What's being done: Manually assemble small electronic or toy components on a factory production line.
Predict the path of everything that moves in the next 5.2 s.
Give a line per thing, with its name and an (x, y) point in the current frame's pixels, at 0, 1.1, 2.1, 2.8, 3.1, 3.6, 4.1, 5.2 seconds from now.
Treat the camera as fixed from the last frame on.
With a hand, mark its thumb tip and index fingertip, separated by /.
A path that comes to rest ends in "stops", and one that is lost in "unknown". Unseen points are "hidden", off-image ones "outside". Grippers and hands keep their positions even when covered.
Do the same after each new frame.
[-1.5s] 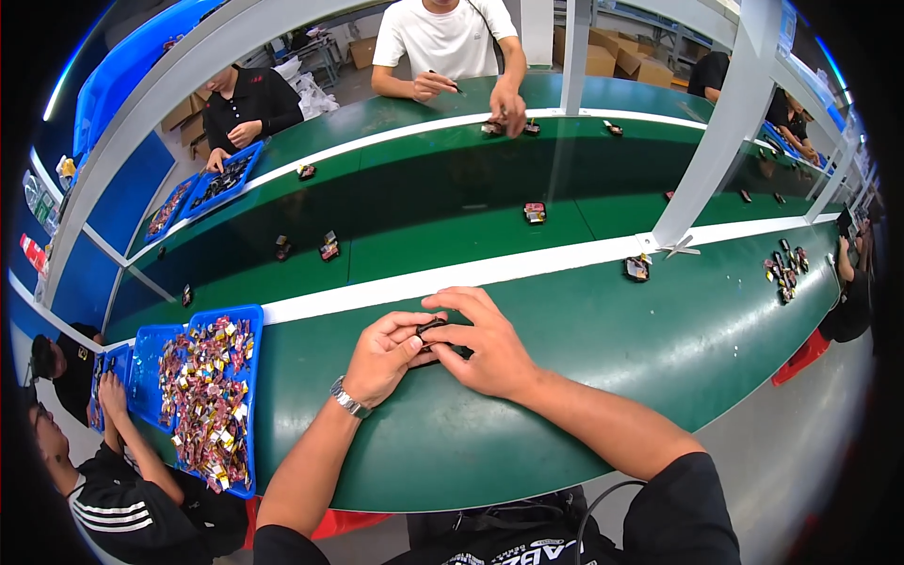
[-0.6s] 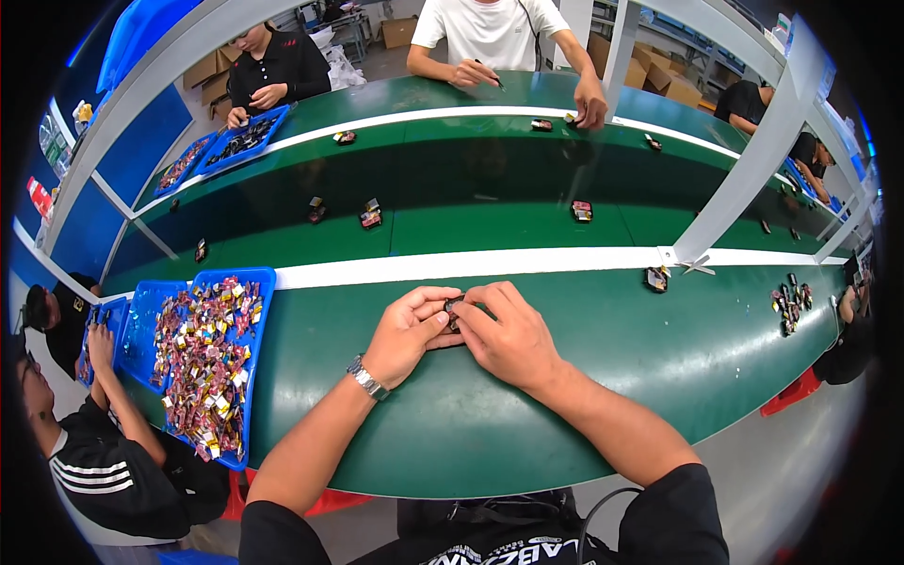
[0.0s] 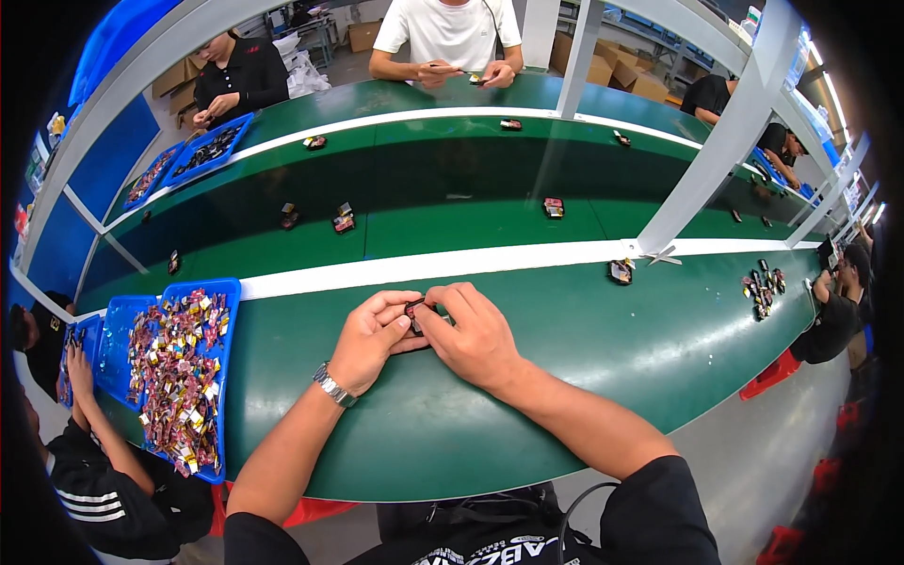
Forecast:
small black casing with circuit board and battery: (417, 316) (483, 204) stops
small black casing with circuit board and battery: (343, 220) (343, 220) (409, 318) (413, 312) (416, 314) stops
left hand: (410, 313)/(418, 296) (592, 556)/(607, 535) (407, 300)/(420, 278) (408, 315)/(412, 295) (409, 315)/(416, 294) (410, 321)/(419, 298) (407, 319)/(417, 300) (401, 318)/(410, 300)
right hand: (433, 322)/(427, 309) (365, 232)/(386, 206) (425, 317)/(424, 295) (433, 324)/(430, 317) (430, 327)/(426, 320) (429, 331)/(427, 327) (425, 328)/(422, 319) (420, 330)/(412, 318)

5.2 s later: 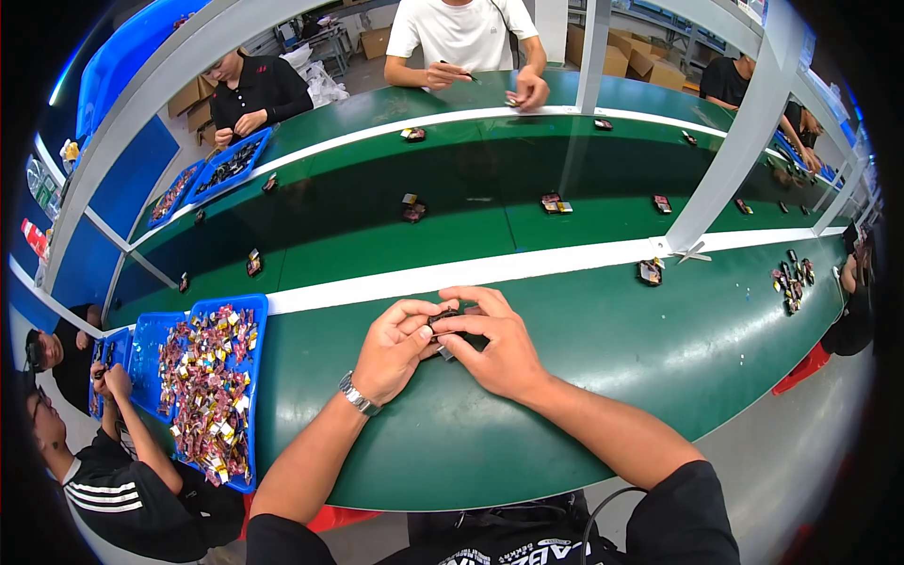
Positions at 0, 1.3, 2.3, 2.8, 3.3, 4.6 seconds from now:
small black casing with circuit board and battery: (444, 329) (439, 334) (501, 217) (600, 211) stops
small black casing with circuit board and battery: (414, 210) (414, 210) (414, 210) (428, 295) (421, 325) (440, 325)
left hand: (429, 327)/(437, 309) (434, 322)/(439, 308) (434, 314)/(440, 298) (401, 288)/(425, 289) (420, 312)/(428, 291) (437, 335)/(443, 302)
right hand: (448, 339)/(439, 328) (448, 327)/(448, 319) (488, 203)/(508, 187) (450, 322)/(419, 251) (439, 327)/(441, 295) (453, 335)/(452, 329)

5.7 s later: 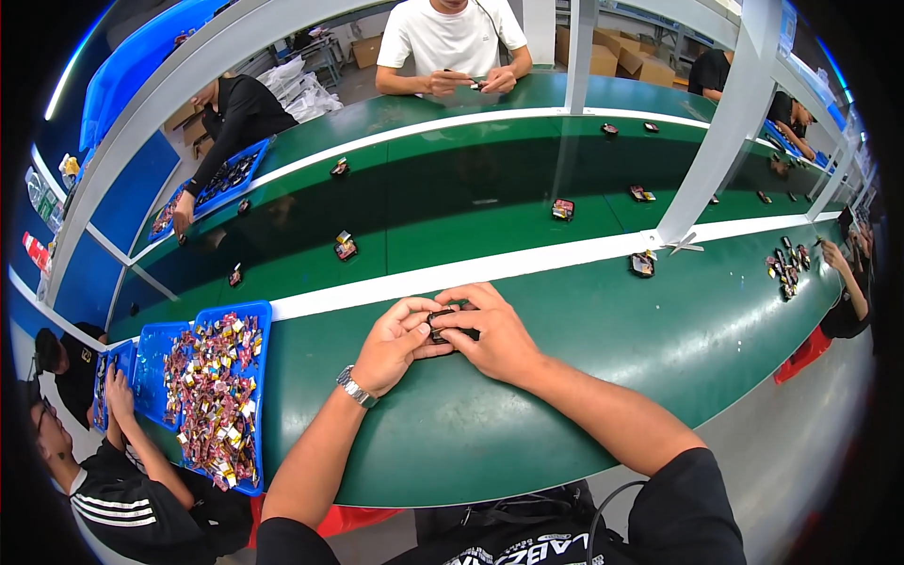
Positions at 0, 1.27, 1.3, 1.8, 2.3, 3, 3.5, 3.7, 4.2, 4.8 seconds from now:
small black casing with circuit board and battery: (444, 325) (437, 327) (435, 327) (432, 324) (432, 323) (438, 266) (491, 216) stops
small black casing with circuit board and battery: (345, 247) (345, 247) (345, 247) (345, 247) (345, 247) (345, 247) (345, 247) (383, 247) (392, 352) (405, 332)
left hand: (428, 323)/(439, 308) (427, 318)/(434, 303) (427, 318)/(435, 303) (431, 318)/(437, 302) (432, 317)/(437, 302) (406, 299)/(402, 274) (419, 302)/(426, 291) (411, 299)/(417, 292) (429, 312)/(452, 304) (429, 316)/(439, 304)
right hand: (447, 334)/(441, 325) (449, 326)/(439, 318) (449, 324)/(440, 317) (448, 324)/(447, 319) (450, 321)/(444, 314) (447, 265)/(442, 251) (419, 246)/(436, 219) (427, 243)/(436, 218) (454, 339)/(439, 306) (456, 331)/(447, 321)

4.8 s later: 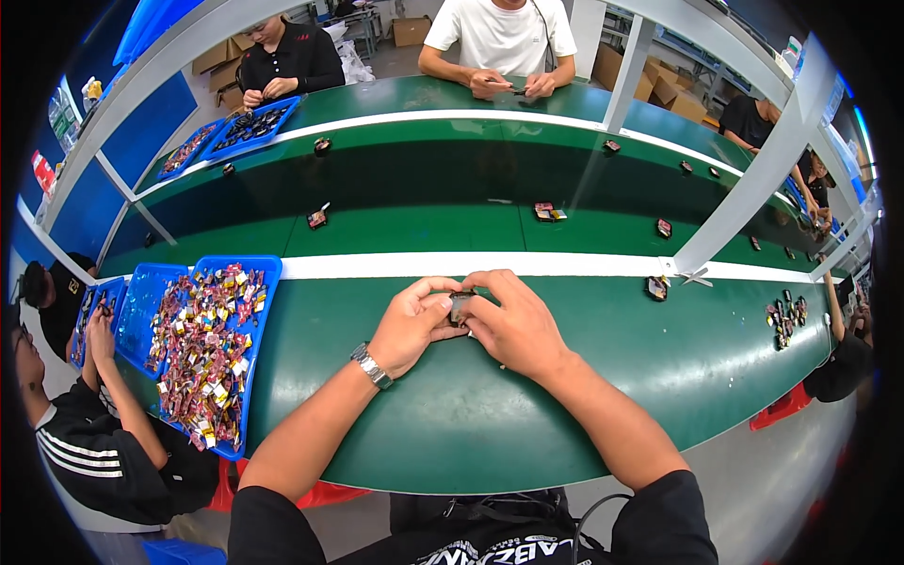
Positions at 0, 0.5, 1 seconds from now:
small black casing with circuit board and battery: (460, 309) (475, 314) (493, 318)
left hand: (450, 300)/(460, 289) (457, 318)/(469, 290) (456, 312)/(469, 295)

